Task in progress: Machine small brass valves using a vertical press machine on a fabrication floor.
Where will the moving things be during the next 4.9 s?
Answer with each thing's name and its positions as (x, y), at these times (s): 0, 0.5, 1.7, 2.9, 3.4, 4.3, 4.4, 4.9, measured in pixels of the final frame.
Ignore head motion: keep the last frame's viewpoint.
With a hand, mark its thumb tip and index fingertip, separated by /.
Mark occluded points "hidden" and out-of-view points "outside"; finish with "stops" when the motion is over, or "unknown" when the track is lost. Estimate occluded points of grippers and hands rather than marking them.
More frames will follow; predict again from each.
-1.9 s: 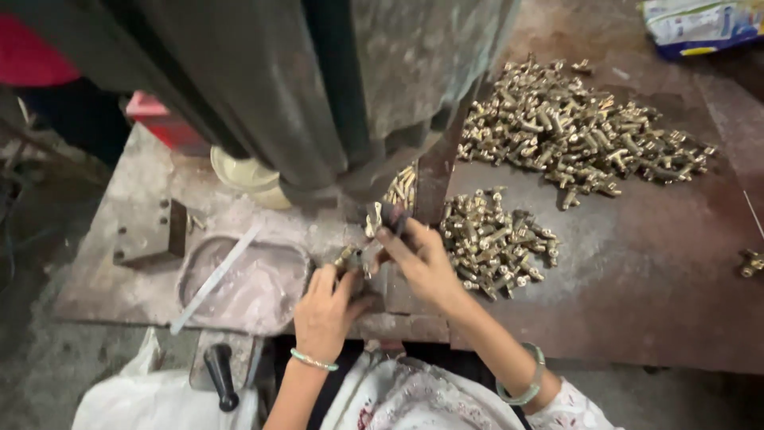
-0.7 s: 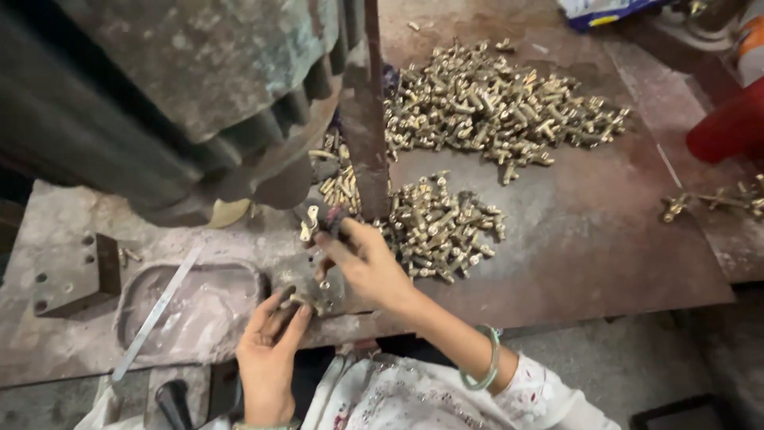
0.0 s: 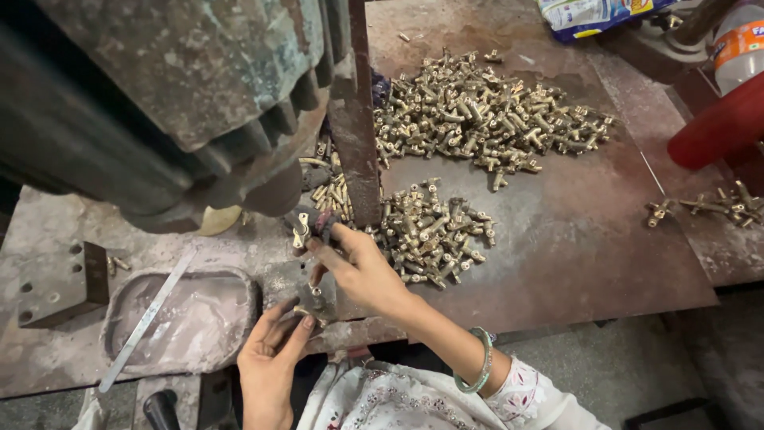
small brass valve: (308, 311) (301, 313) hidden (307, 236) (309, 238) (306, 237) (308, 240) (317, 232)
small brass valve: hidden hidden hidden hidden (377, 345) (299, 311) stops
left hand: (308, 325)/(297, 300) (299, 327)/(288, 306) (143, 239)/(115, 214) (410, 275)/(400, 256) (380, 343)/(380, 342) (356, 289)/(351, 276) (357, 281)/(352, 275) (218, 313)/(217, 303)
right hand: (311, 244)/(305, 248) (315, 249)/(308, 247) (342, 355)/(337, 314) (318, 257)/(317, 249) (321, 251)/(314, 252) (320, 248)/(316, 249) (321, 252)/(318, 253) (325, 245)/(315, 241)

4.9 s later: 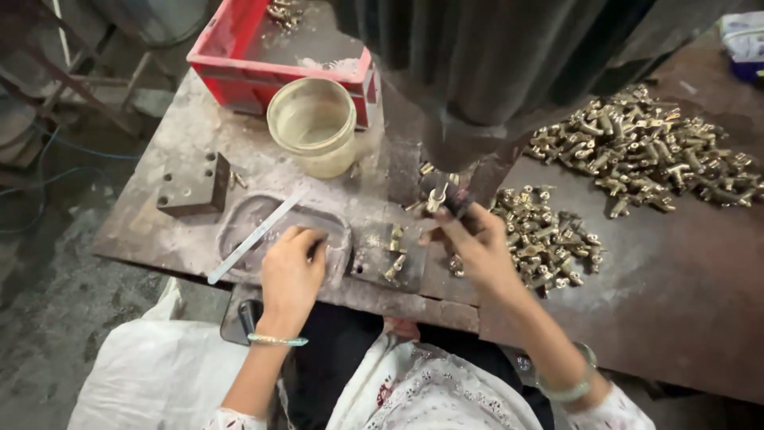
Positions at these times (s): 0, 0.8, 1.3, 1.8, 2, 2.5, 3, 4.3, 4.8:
small brass valve: (437, 198) (443, 190) (444, 190) (445, 185) (440, 191) (438, 197) (435, 228) (435, 203) hidden
left hand: (321, 244)/(322, 235) (371, 297)/(366, 285) (402, 233)/(379, 224) (382, 261)/(370, 240) (386, 270)/(376, 243) (384, 279)/(374, 252) (393, 234)/(401, 213) (433, 222)/(428, 194) (446, 228)/(437, 187)
right hand: (443, 213)/(431, 206) (445, 204)/(434, 199) (445, 204)/(438, 195) (447, 202)/(439, 197) (444, 205)/(434, 201) (441, 211)/(431, 208) (444, 244)/(438, 221) (442, 230)/(437, 217) (460, 226)/(458, 211)

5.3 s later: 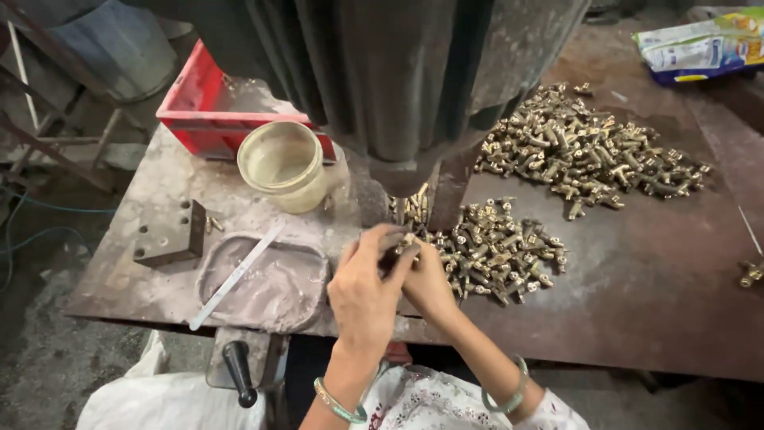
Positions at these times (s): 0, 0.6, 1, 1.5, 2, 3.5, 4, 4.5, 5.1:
small brass valve: (407, 241) (402, 219) (395, 224) (401, 221) stops
small brass valve: hidden hidden hidden hidden (424, 291) (365, 282) (365, 282) (379, 280) (371, 276)
left hand: (413, 251)/(395, 229) (400, 229)/(358, 204) (472, 292)/(472, 273) (482, 280)/(489, 256) (405, 319)/(407, 283) (299, 277)/(306, 271) (347, 313)/(342, 302) (375, 306)/(369, 296) (363, 256)/(355, 227)
right hand: (390, 258)/(387, 244) (391, 225)/(390, 213) (375, 222)/(380, 211) (377, 220)/(383, 220) (374, 244)/(376, 248) (373, 199)/(374, 205) (373, 196)/(377, 212) (373, 202)/(374, 209) (368, 200)/(367, 203)

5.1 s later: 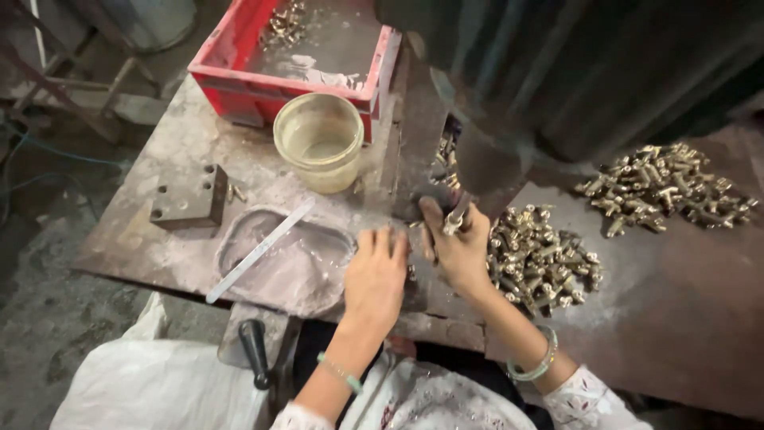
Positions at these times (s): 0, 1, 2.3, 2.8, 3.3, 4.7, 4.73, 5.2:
small brass valve: (409, 275) hidden (450, 239) (455, 218) (465, 212) (464, 220) stops
left hand: (403, 253)/(400, 222) (437, 263)/(458, 235) (453, 262)/(437, 223) (418, 315)/(416, 292) (524, 265)/(511, 252) (434, 337)/(446, 314) (432, 343)/(445, 319) (463, 309)/(477, 277)
right hand: (424, 198)/(420, 200) (423, 236)/(428, 224) (431, 244)/(425, 239) (424, 211)/(424, 214) (427, 198)/(438, 244) (415, 229)/(428, 239) (415, 230)/(425, 237) (416, 234)/(419, 236)

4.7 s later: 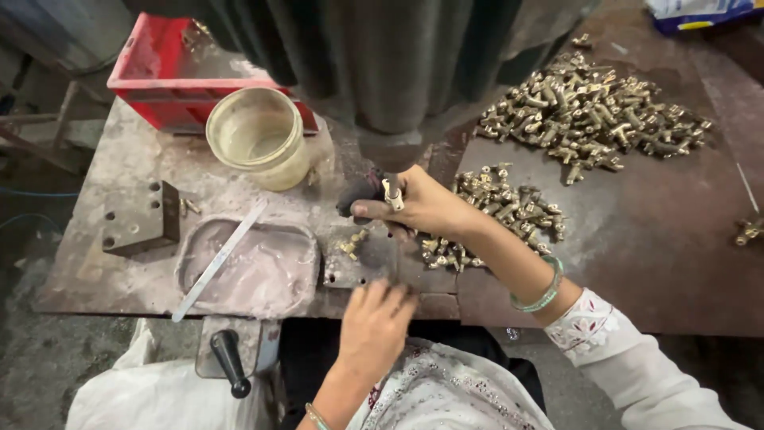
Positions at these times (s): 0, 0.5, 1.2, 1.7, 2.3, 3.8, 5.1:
small brass valve: hidden hidden (417, 289) (367, 254) (354, 262) stops
left hand: (401, 318)/(409, 293) (425, 279)/(433, 245) (417, 322)/(418, 306) (414, 280)/(415, 264) (286, 269)/(285, 256) (343, 253)/(331, 231) (352, 287)/(341, 265)
right hand: (353, 212)/(367, 217) (354, 216)/(361, 217) (348, 213)/(367, 216) (349, 211)/(364, 213) (354, 199)/(368, 215) (360, 185)/(357, 180) (357, 200)/(374, 232)

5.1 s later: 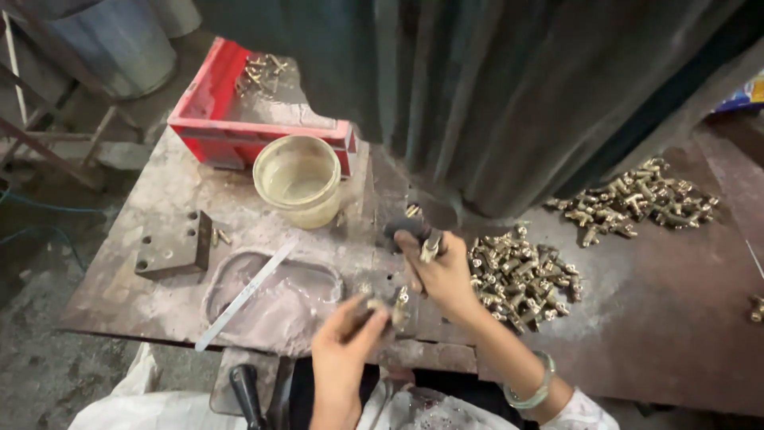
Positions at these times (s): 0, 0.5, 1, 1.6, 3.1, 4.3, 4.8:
small brass valve: (431, 247) (439, 256) (341, 214) hidden hidden hidden hidden
left hand: (381, 325)/(370, 301) (378, 270)/(379, 253) (317, 256)/(305, 230) (402, 365)/(413, 350) (452, 405)/(460, 403) (449, 415)/(453, 408) (434, 417)/(438, 408)
right hand: (398, 240)/(410, 273) (410, 272)/(409, 257) (445, 394)/(449, 356) (604, 303)/(623, 285) (568, 268)/(576, 267) (539, 228)/(551, 213) (501, 214)/(505, 192)

